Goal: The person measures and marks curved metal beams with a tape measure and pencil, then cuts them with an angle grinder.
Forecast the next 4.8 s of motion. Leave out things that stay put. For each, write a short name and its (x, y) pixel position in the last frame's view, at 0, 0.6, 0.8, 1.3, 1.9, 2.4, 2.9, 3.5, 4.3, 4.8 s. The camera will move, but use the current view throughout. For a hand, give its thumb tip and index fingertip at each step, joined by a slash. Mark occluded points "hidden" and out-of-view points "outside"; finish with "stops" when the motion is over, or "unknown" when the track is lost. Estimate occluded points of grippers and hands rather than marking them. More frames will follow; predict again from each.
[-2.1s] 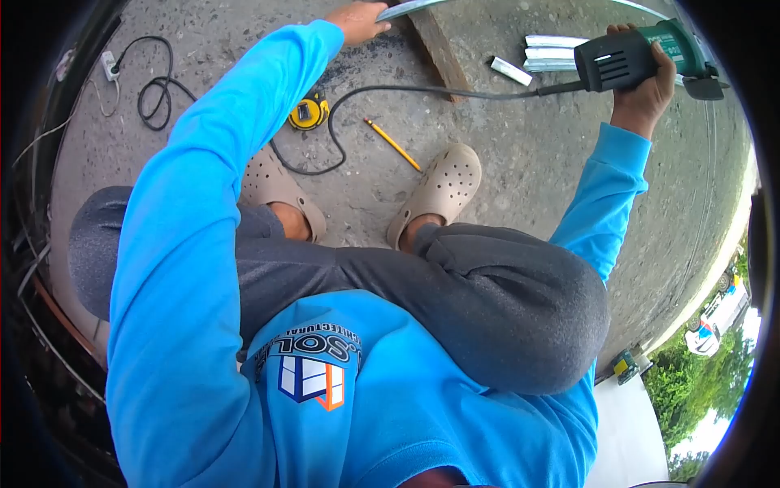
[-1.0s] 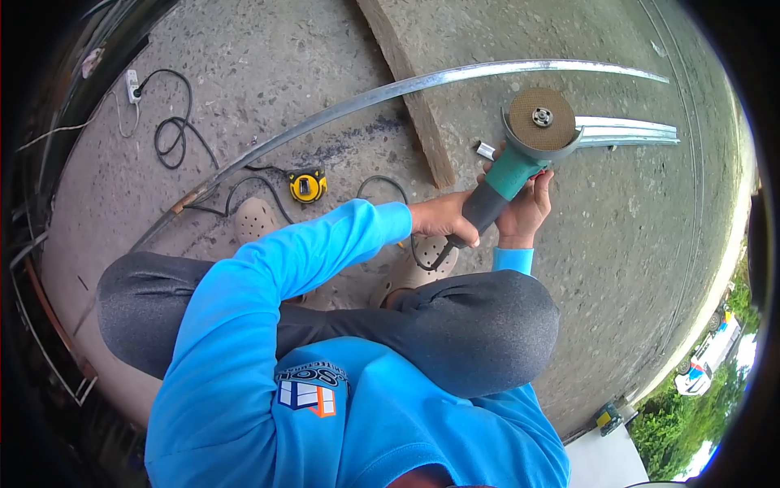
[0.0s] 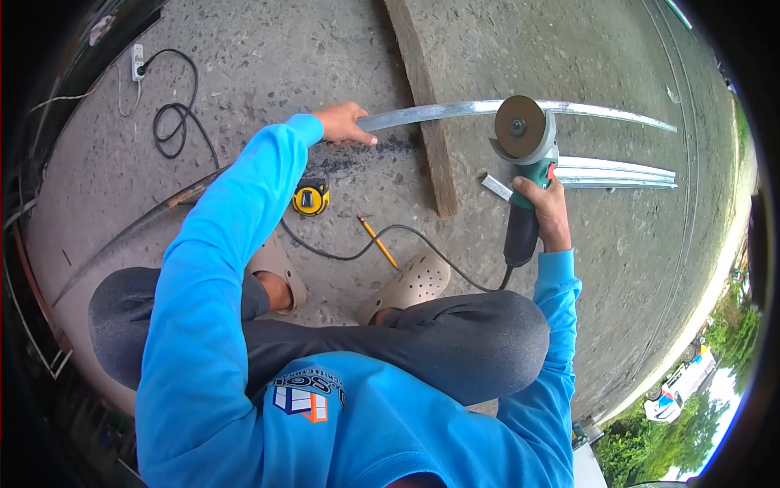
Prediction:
green angle grinder: (529, 174) (523, 177) (515, 173) (517, 167) (518, 164) (516, 164) (516, 159) (516, 157) stops
left hand: (376, 142)/(362, 139) (391, 133)/(374, 130) (389, 133)/(373, 129) (383, 133)/(373, 128) stops
right hand: (522, 177)/(523, 170) (512, 183)/(520, 177) (504, 179)/(514, 171) (504, 175)/(517, 170) (504, 174)/(517, 168) (502, 174)/(515, 168) (501, 168)/(514, 164) stops

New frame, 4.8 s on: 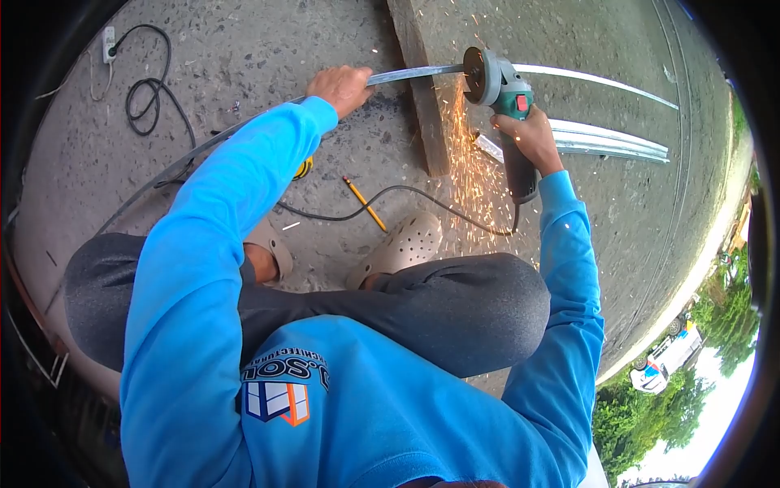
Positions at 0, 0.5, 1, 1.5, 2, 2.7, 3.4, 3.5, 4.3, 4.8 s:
green angle grinder: (509, 111) (510, 110) (520, 143) (510, 133) (510, 128) (510, 122) (510, 120) (511, 119) (509, 115) (517, 126)
long metal beam: (339, 88) (339, 88) (339, 98) (340, 99) (341, 101) (340, 100) (341, 99) (341, 99) (340, 100) (318, 106)
left hand: (367, 87)/(362, 82) (368, 87)/(360, 82) (370, 98)/(360, 90) (368, 99)/(361, 90) (367, 99)/(360, 91) (368, 99)/(361, 91) (368, 98)/(361, 91) (368, 99)/(361, 91) (368, 99)/(360, 91) (361, 104)/(346, 93)
right hand: (496, 121)/(507, 119) (497, 121)/(508, 121) (506, 150)/(518, 143) (498, 143)/(510, 137) (496, 138)/(508, 133) (495, 132)/(507, 129) (496, 130)/(508, 128) (496, 130)/(508, 128) (496, 126)/(507, 125) (504, 135)/(515, 131)

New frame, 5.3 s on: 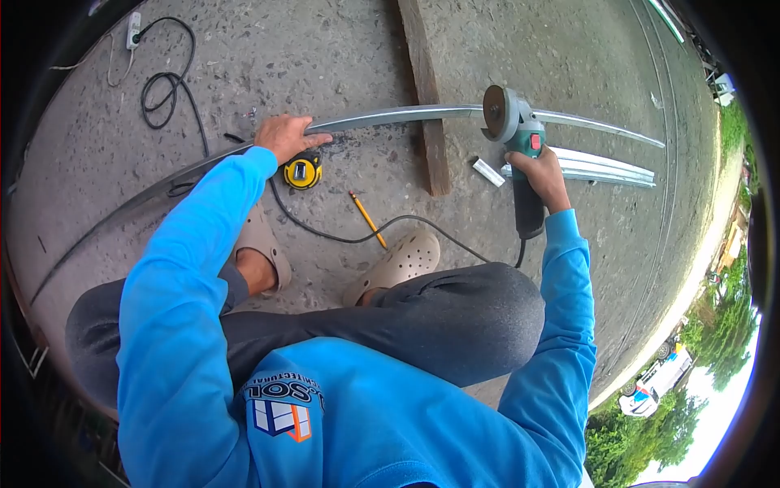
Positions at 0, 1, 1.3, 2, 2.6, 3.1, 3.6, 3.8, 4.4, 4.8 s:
green angle grinder: (523, 150) (511, 161) (512, 161) (512, 160) (512, 158) (512, 153) (512, 154) (512, 154) (508, 155) (537, 196)
long metal beam: (319, 128) (327, 131) (325, 130) (326, 130) (326, 129) (325, 130) (325, 129) (325, 128) (286, 137) (265, 138)
left hand: (331, 141)/(304, 138) (313, 141)/(304, 133) stops
right hand: (512, 158)/(520, 157) (500, 169)/(510, 168) (499, 169)/(509, 167) (500, 168)/(509, 167) (500, 167)/(508, 166) (500, 163)/(508, 163) (500, 164)/(508, 164) (501, 164)/(508, 163) (499, 165)/(506, 166) (560, 185)/(533, 189)

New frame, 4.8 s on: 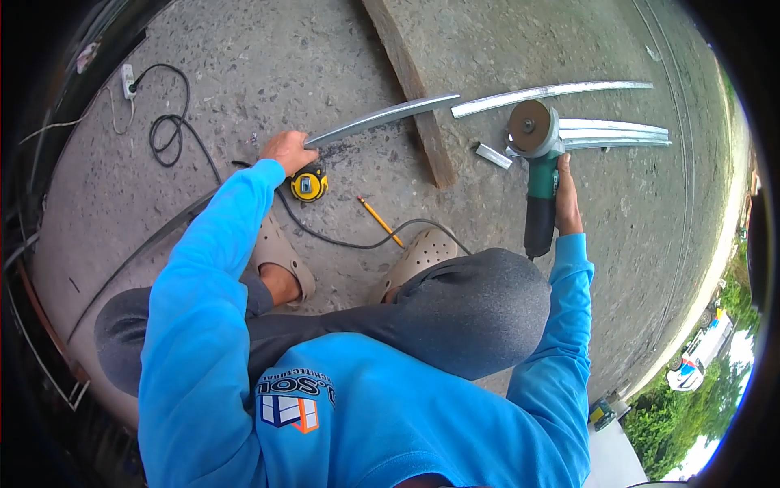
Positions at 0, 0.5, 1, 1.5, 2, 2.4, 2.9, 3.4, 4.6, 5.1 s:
green angle grinder: (541, 171) (559, 216) (555, 229) (548, 248) (541, 248) (538, 252) (535, 251) (557, 241) stops
long metal beam: (268, 160) (291, 118) (327, 109) (279, 130) (377, 93) (369, 94) (358, 99) (358, 99) (249, 152) (260, 121)
shorter metal beam piece: (555, 90) (555, 90) (555, 90) (555, 90) (555, 90) (555, 90) (553, 91) (587, 96) (593, 112) (593, 112)
left hand: (313, 149)/(306, 142) (323, 118)/(317, 95) (392, 102)/(385, 76) (326, 123)/(310, 109) (411, 90)/(408, 69) (378, 100)/(379, 86) (482, 120)/(485, 99) (522, 115)/(525, 98) (181, 223)/(166, 194) (193, 179)/(182, 182)
right hand: (562, 155)/(538, 164) (575, 217)/(546, 206) (556, 230)/(543, 225) (539, 242)/(540, 240) (530, 243)/(529, 245) (528, 247)/(524, 254) (517, 252)/(525, 260) (444, 246)/(459, 231) (355, 99)/(342, 87) (446, 53)/(444, 45)

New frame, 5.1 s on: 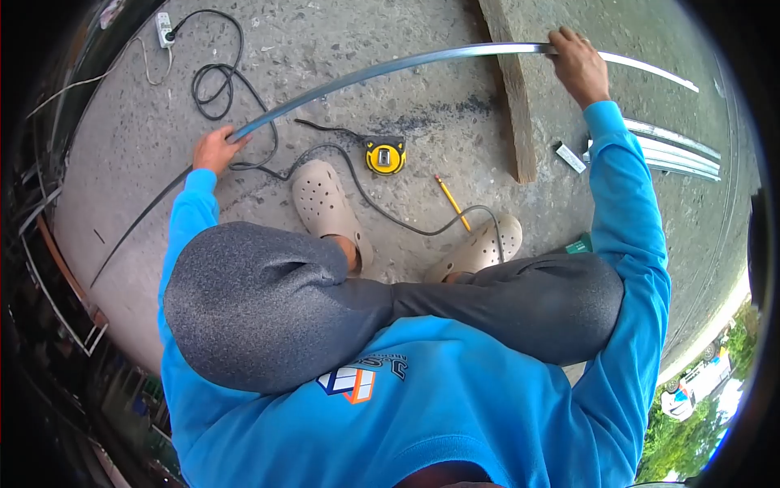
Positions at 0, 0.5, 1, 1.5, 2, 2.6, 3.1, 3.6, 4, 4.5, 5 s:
long metal beam: (341, 83) (392, 87) (359, 94) stops
yellow tape measure: (385, 156) (385, 156) (394, 161) (410, 143) (352, 161) (370, 153) (308, 149) (304, 143) (296, 145) (287, 137) (276, 139)
yellow pencil: (453, 204) (453, 204) (453, 200) (442, 138) (577, 93) (543, 110) (627, 112) (640, 102) (631, 98) (637, 104) (609, 79)
left hand: (247, 137)/(234, 139) (387, 94)/(386, 77) (402, 178)/(416, 139) (437, 163)/(427, 104) (367, 175)/(377, 140) (401, 156)/(389, 134) (325, 154)/(321, 135) (319, 145)/(315, 129) (311, 146)/(306, 131) (302, 125)/(295, 124) (291, 127)/(285, 127)
right hand: (554, 50)/(554, 42) (476, 144)/(489, 140) (455, 201)/(458, 196) (437, 146)/(434, 154) (575, 98)/(577, 104) (539, 106)/(529, 116) (629, 95)/(617, 99) (640, 86)/(635, 92) (628, 80)/(624, 88) (630, 87)/(617, 89) (631, 73)/(599, 70)

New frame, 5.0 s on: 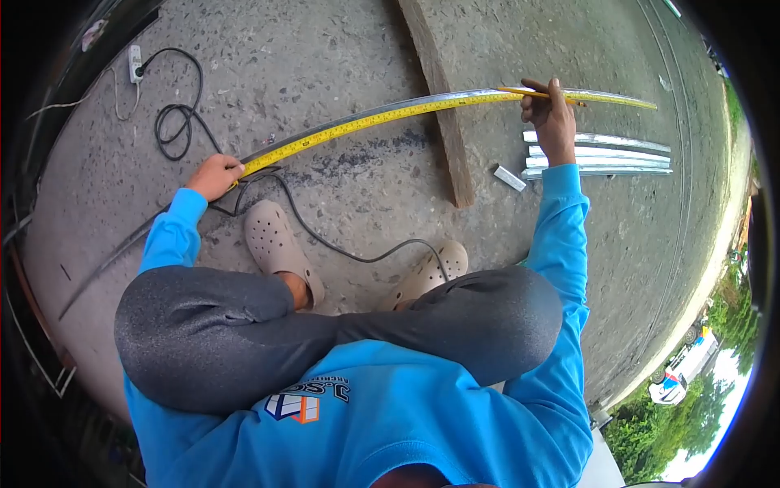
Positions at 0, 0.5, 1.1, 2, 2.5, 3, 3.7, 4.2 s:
yellow tape measure: (229, 181) (220, 185) (213, 185) (214, 183) (216, 183) (216, 182) (206, 197) (324, 184)
yellow pencil: (536, 94) (441, 92) (392, 108) (388, 109) (387, 110) (388, 109) (456, 111) (434, 171)
left hand: (241, 168)/(237, 168) (233, 173)/(228, 174) (224, 177)/(220, 177) (223, 176)/(219, 176) (223, 176)/(219, 177) (224, 176)/(219, 176) (220, 186)/(217, 183) (346, 193)/(338, 153)
right hand: (556, 84)/(525, 87) (421, 87)/(410, 91) (363, 110)/(363, 111) (363, 114)/(371, 114) (359, 116)/(369, 114) (362, 113)/(370, 112) (425, 99)/(426, 91) (404, 171)/(404, 155)

